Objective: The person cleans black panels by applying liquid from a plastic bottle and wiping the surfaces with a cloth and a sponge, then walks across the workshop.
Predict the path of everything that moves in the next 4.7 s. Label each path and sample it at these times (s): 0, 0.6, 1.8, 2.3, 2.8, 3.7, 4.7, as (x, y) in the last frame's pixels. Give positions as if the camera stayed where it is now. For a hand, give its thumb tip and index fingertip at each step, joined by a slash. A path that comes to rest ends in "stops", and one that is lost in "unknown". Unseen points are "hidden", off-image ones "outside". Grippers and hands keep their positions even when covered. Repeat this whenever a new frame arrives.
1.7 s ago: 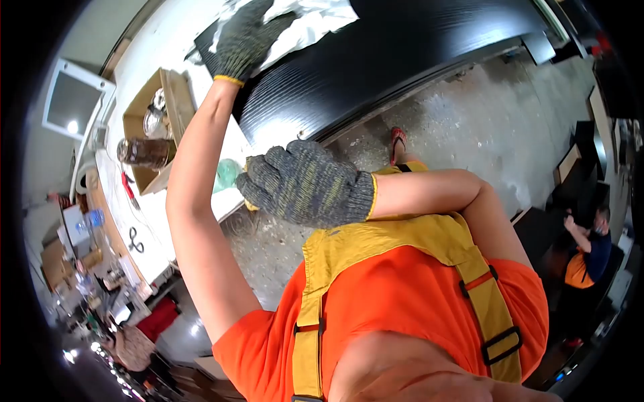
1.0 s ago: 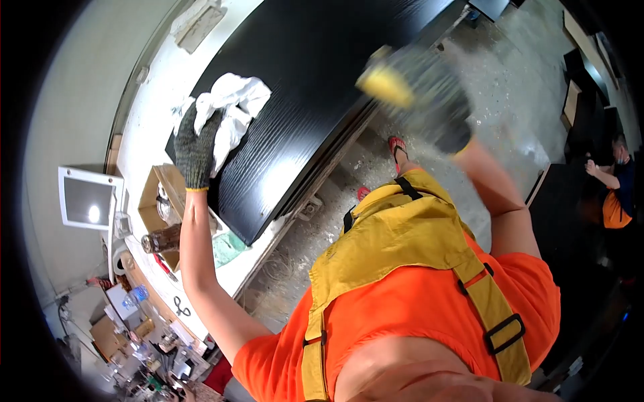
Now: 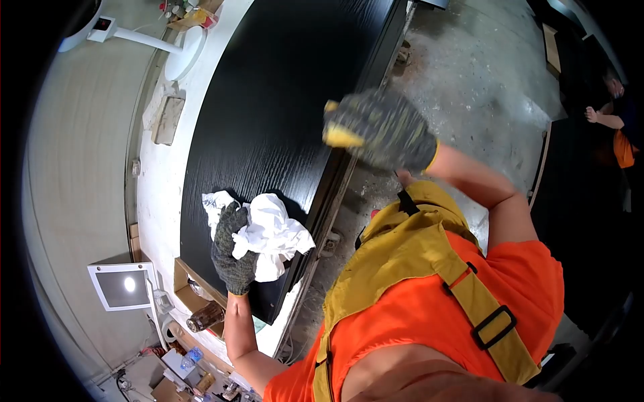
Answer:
white cloth: (264, 231) (312, 182) (280, 183) (264, 325) (243, 296) (239, 35) outside
yellow sponge: (342, 129) (448, 48) (313, 45) (298, 61) (294, 68) (294, 73) outside
left hand: (254, 237)/(241, 214) (330, 219)/(337, 167) (319, 204)/(318, 176) (276, 335)/(250, 316) (249, 303)/(228, 283) (238, 37)/(222, 39) outside
right hand: (350, 141)/(332, 114) (443, 50)/(452, 33) (307, 40)/(307, 23) (289, 62)/(290, 47) (284, 69)/(282, 48) (303, 92)/(286, 55) outside

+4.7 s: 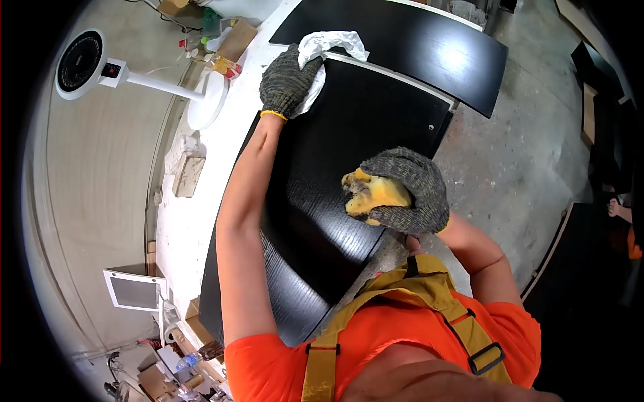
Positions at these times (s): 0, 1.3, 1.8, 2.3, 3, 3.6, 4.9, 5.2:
white cloth: (318, 58) (318, 42) (222, 191) (199, 309) (206, 333) (158, 368) outside (218, 326)
yellow sponge: (374, 194) (363, 190) (360, 186) (365, 82) (461, 200) (433, 1) (460, 40) (384, 70)
large black wood-grain panel: (337, 166) (337, 166) (337, 166) (319, 212) (346, 228) (253, 197) (322, 213) (322, 213)
left hand: (321, 59)/(298, 47) (313, 45)/(297, 39) (212, 187)/(199, 182) (191, 313)/(186, 314) (211, 341)/(208, 333) (164, 369)/(157, 366) outside/(227, 401) (221, 321)/(199, 313)
right hand: (369, 217)/(366, 168) (359, 192)/(355, 158) (348, 185)/(349, 154) (350, 78)/(363, 57) (464, 196)/(460, 174) outside (456, 24)/(436, 16) (374, 70)/(381, 50)

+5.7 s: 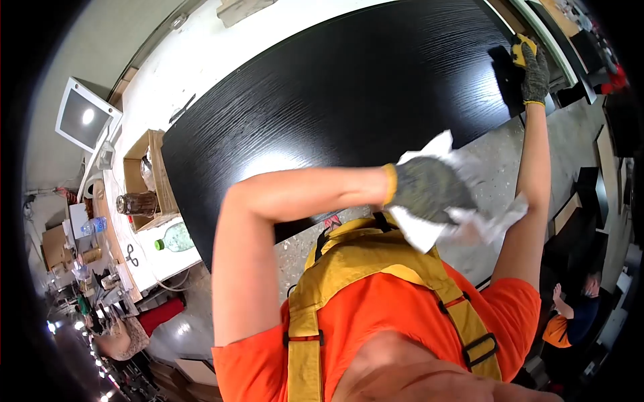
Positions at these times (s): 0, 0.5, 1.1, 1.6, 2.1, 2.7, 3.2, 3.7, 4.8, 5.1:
white cloth: (443, 196) (302, 97) (495, 83) (322, 62) (243, 237) (220, 145) (306, 107) (274, 117) (293, 92) (283, 101)
yellow sponge: (522, 50) (525, 53) (550, 73) (535, 62) (528, 58) (481, 106) (359, 142) (418, 130) (517, 145) (533, 129)
left hand: (452, 224)/(466, 211) (312, 102)/(314, 60) (508, 92)/(517, 72) (316, 69)/(302, 45) (233, 266)/(213, 241) (206, 159)/(193, 135) (304, 130)/(295, 98) (264, 125)/(263, 95) (317, 80)/(317, 38) (250, 119)/(222, 96)
right hand: (526, 45)/(527, 42) (531, 51)/(534, 45) (562, 75)/(559, 67) (543, 54)/(538, 53) (529, 49)/(530, 54) (485, 108)/(485, 86) (347, 162)/(361, 112) (437, 133)/(437, 102) (539, 148)/(532, 128) (532, 124)/(538, 120)

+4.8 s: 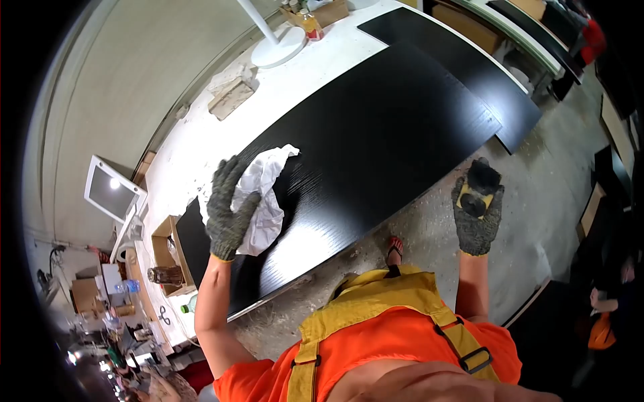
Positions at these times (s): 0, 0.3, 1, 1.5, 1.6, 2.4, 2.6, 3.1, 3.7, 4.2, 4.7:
white cloth: (255, 199) (251, 205) (243, 206) stops
yellow sponge: (478, 189) (485, 168) (272, 170) (294, 127) (297, 125) (336, 110) (342, 109) (364, 114) stops
green plastic bottle: (192, 305) (192, 305) (200, 304) (199, 304) (200, 304) (219, 269) (277, 251) (347, 168) (595, 198) (601, 205) (610, 190)
left hand: (256, 197)/(245, 167) (221, 230)/(201, 215) (186, 302)/(182, 305) (188, 302)/(189, 300) (185, 306)/(184, 301) (163, 304)/(146, 266) (170, 288)/(174, 242) (193, 171)/(238, 119) (593, 168)/(590, 168) (610, 212)/(606, 193) (614, 199)/(612, 178)
right hand: (498, 186)/(487, 166) (475, 168)/(483, 160) (244, 167)/(242, 152) (282, 125)/(287, 115) (289, 130)/(292, 113) (343, 126)/(348, 83) (361, 130)/(355, 87) (493, 177)/(483, 150) (583, 225)/(584, 199) (599, 227)/(591, 212) (602, 202)/(604, 197)

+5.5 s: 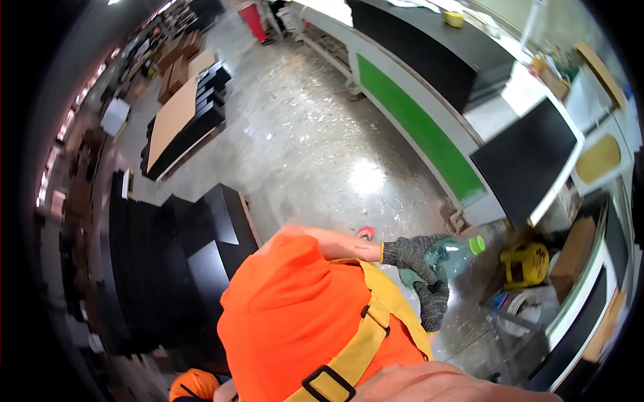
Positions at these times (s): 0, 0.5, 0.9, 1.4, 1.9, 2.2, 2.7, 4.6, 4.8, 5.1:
green plastic bottle: (445, 259) (360, 158) (407, 127) (500, 105) (496, 100) (489, 91) hidden hidden hidden hidden
left hand: (431, 282)/(455, 241) (357, 178)/(365, 145) (387, 146)/(388, 126) (318, 157)/(312, 162) (283, 167)/(283, 172) (266, 131)/(268, 133) (272, 104)/(274, 106) (216, 74)/(217, 75) (216, 67)/(217, 69) (228, 24)/(228, 26)
right hand: (418, 286)/(435, 269) (366, 155)/(376, 145) (425, 122)/(433, 117) (510, 97)/(519, 101) (502, 87)/(515, 90) (478, 92)/(492, 97) (437, 129)/(446, 140) (262, 36)/(262, 37) (270, 39)/(273, 41) (260, 29)/(264, 30)

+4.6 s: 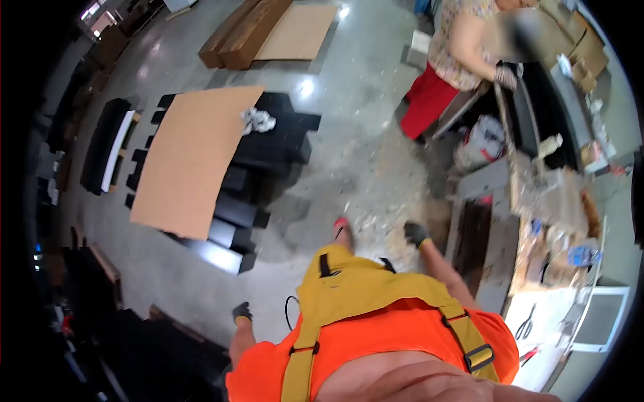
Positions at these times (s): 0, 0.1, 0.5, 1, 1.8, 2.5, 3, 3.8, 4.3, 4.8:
left hand: (250, 301)/(252, 302) (261, 235)/(263, 236) (363, 87)/(360, 87) (260, 106)/(262, 107) (321, 9)/(322, 8) outside outside outside outside outside
right hand: (400, 236)/(399, 229) (405, 240)/(405, 244) (415, 176)/(418, 182) (372, 44)/(372, 47) (392, 17)/(393, 20) (395, 5)/(395, 8) outside outside outside outside

